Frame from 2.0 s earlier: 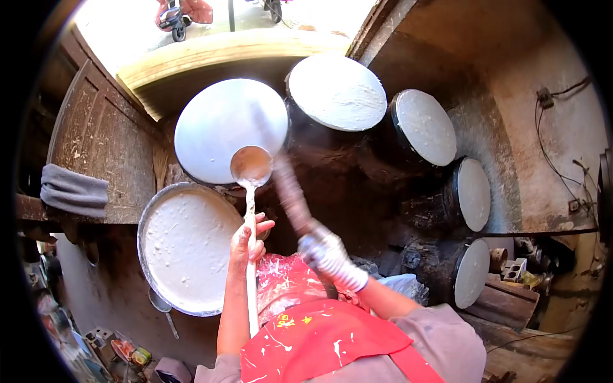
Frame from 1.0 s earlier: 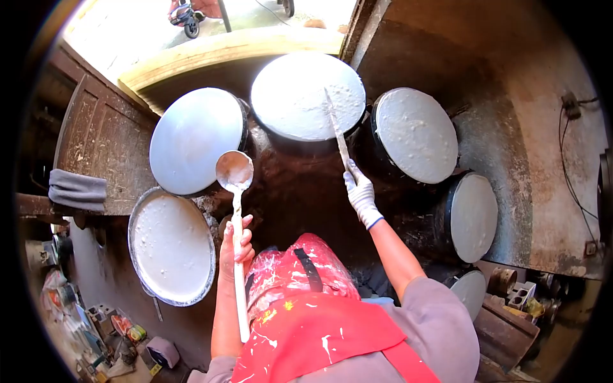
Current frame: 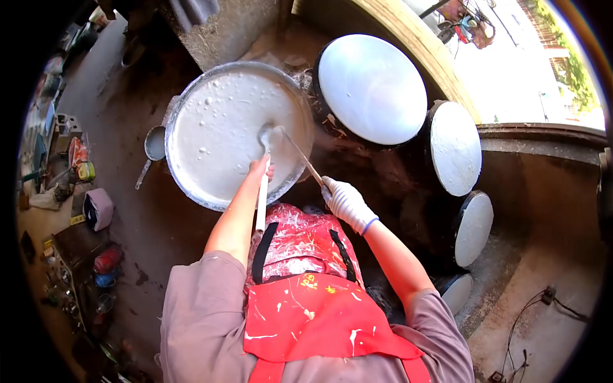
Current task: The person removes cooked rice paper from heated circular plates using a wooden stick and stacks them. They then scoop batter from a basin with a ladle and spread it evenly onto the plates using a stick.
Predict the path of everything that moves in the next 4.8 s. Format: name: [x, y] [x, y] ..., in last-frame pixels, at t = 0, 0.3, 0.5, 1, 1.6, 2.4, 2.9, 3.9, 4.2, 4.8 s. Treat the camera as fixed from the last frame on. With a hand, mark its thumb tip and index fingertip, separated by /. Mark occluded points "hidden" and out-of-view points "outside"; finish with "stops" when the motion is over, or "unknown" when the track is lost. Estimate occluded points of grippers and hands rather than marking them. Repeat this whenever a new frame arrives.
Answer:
metal ladle with white handle: [265, 165] [263, 165] [226, 165] [227, 193] [290, 168] [418, 120] [428, 98] [377, 62] [368, 66] [353, 68]
long flat wooden stick: [308, 167] [316, 184] [316, 191] [310, 188] [367, 172] [424, 151] [421, 148] [420, 120] [402, 91] [398, 88]
left hand: [268, 155]/[272, 163] [254, 166]/[272, 168] [205, 174]/[243, 163] [221, 205]/[240, 199] [284, 178]/[298, 177] [422, 123]/[418, 124] [418, 108]/[422, 98] [376, 70]/[378, 60] [367, 72]/[368, 62] [354, 80]/[351, 68]
right hand: [324, 190]/[324, 187] [346, 226]/[343, 208] [364, 251]/[366, 223] [342, 255]/[344, 232] [373, 249]/[381, 228] [411, 186]/[420, 175] [398, 184]/[409, 178] [400, 135]/[405, 132] [393, 118]/[397, 114] [396, 116]/[400, 109]

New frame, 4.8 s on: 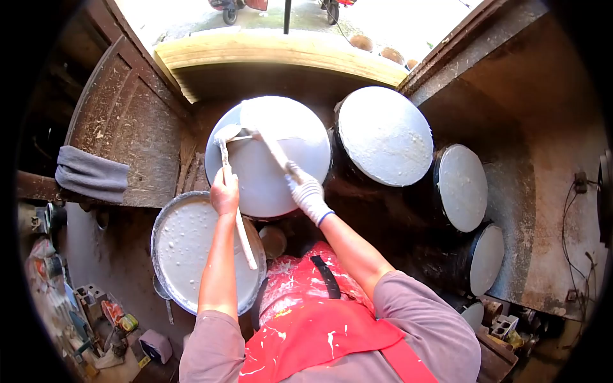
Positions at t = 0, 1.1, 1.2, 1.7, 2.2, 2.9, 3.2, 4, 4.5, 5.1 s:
metal ladle with white handle: [226, 168] [223, 199] [226, 201] [219, 224] [218, 233] [221, 247] [233, 250] [194, 283] [207, 282] [208, 290]
long flat wooden stick: [274, 148] [291, 117] [283, 113] [260, 132] [254, 125] [261, 176] [289, 176] [226, 224] [288, 228] [300, 214]
left hand: [234, 177]/[226, 168] [226, 200]/[230, 199] [225, 204]/[232, 200] [217, 232]/[224, 220] [218, 241]/[223, 229] [219, 253]/[226, 242] [230, 254]/[238, 246] [192, 292]/[201, 278] [205, 289]/[214, 280] [207, 296]/[214, 284]
right hand: [289, 177]/[291, 163] [314, 142]/[310, 137] [309, 131]/[306, 126] [300, 142]/[294, 137] [284, 127]/[279, 124] [305, 162]/[295, 160] [334, 174]/[325, 168] [233, 239]/[232, 232] [302, 254]/[296, 256] [325, 237]/[320, 243]

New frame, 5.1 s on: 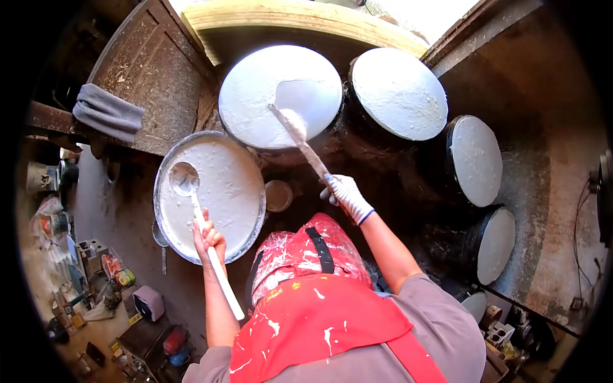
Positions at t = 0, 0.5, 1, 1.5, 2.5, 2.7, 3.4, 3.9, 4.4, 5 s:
metal ladle with white handle: [198, 215] [233, 176] [248, 162] [257, 164] [242, 167] [241, 167] [253, 162] [248, 163] [250, 132] [274, 144]
long flat wooden stick: [305, 148] [326, 133] [338, 126] [348, 107] [332, 82] [341, 85] [331, 92] [337, 106] [310, 105] [308, 134]
left hand: [195, 222]/[205, 210] [231, 191]/[243, 175] [247, 180]/[257, 164] [256, 179]/[266, 164] [238, 186]/[252, 172] [237, 186]/[252, 171] [247, 180]/[263, 168] [244, 176]/[258, 164] [246, 134]/[258, 129] [272, 130]/[278, 136]
right hand: [328, 175]/[322, 182] [354, 151]/[351, 160] [368, 143]/[366, 156] [373, 134]/[372, 147] [352, 104]/[353, 109] [361, 117]/[363, 103] [340, 119]/[341, 108] [346, 142]/[349, 130] [343, 119]/[336, 111] [325, 158]/[318, 150]

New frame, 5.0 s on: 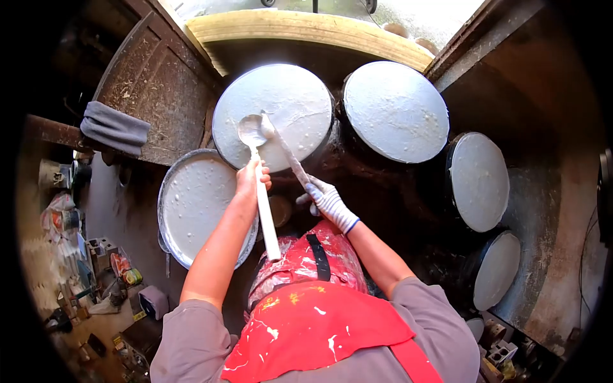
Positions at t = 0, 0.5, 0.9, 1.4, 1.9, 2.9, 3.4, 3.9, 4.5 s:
metal ladle with white handle: [258, 170] [184, 168] [187, 204] [196, 204] [203, 211] [200, 245] [178, 279] [181, 286] [179, 295]
long flat wooden stick: [291, 160] [284, 154] [274, 147] [284, 153] [302, 151] [248, 191] [184, 284] [184, 287] [179, 296]
left hand: [256, 157]/[262, 162] [179, 157]/[191, 146] [184, 207]/[192, 195] [192, 207]/[201, 192] [199, 217]/[210, 201] [195, 246]/[205, 236] [179, 283]/[182, 273] [182, 288]/[184, 282] [178, 299]/[180, 293]
right hand: [306, 185]/[302, 176] [298, 195]/[301, 180] [297, 186]/[297, 170] [319, 187]/[311, 170] [334, 184]/[329, 162] [269, 226]/[265, 211] [234, 240]/[243, 237] [258, 234]/[259, 237] [252, 242]/[253, 250]

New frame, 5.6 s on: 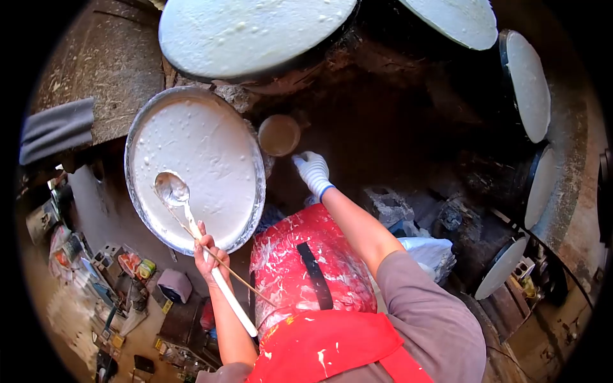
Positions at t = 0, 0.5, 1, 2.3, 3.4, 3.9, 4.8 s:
metal ladle with white handle: [193, 228] [198, 212] [191, 219] [136, 250] [121, 254] [127, 273] [114, 268]
long flat wooden stick: [220, 261] [210, 236] [205, 243] [137, 248] [125, 255] [134, 279] [120, 276]
yellow plastic scraper: hidden hidden hidden [144, 277] [113, 237] [145, 202] [153, 134]
left hand: [197, 246]/[201, 223] [205, 237]/[208, 215] [195, 241]/[200, 218] [138, 257]/[142, 247] [123, 255]/[123, 248] [130, 280]/[131, 268] [120, 281]/[121, 267]
right hand: [297, 156]/[301, 158] [267, 130]/[272, 129] [279, 127]/[280, 123] [155, 290]/[154, 279] [116, 247]/[118, 239] [145, 205]/[150, 202] [151, 124]/[155, 122]

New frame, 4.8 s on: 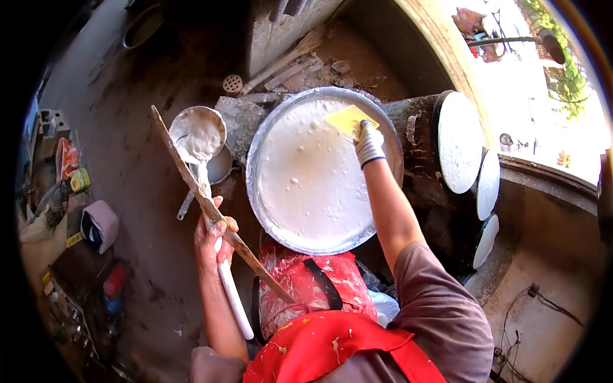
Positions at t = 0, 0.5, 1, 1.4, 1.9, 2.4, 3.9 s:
metal ladle with white handle: [205, 191] [206, 191] [207, 201] [215, 206] [218, 196] [221, 201] [251, 196]
long flat wooden stick: [213, 213] [214, 212] [217, 223] [224, 227] [223, 217] [224, 217] [251, 212]
yellow plastic scraper: [349, 121] [280, 124] [297, 236] [342, 162] [377, 152] [342, 249] [353, 127]
left hand: [220, 225]/[218, 199] [220, 221]/[218, 199] [224, 233]/[220, 206] [233, 239]/[228, 213] [232, 228]/[231, 205] [234, 233]/[234, 207] [266, 232]/[264, 211]
right hand: [363, 118]/[363, 121] [299, 121]/[304, 119] [303, 233]/[299, 230] [351, 160]/[356, 159] [382, 133]/[382, 133] [340, 230]/[344, 231] [362, 120]/[363, 118]

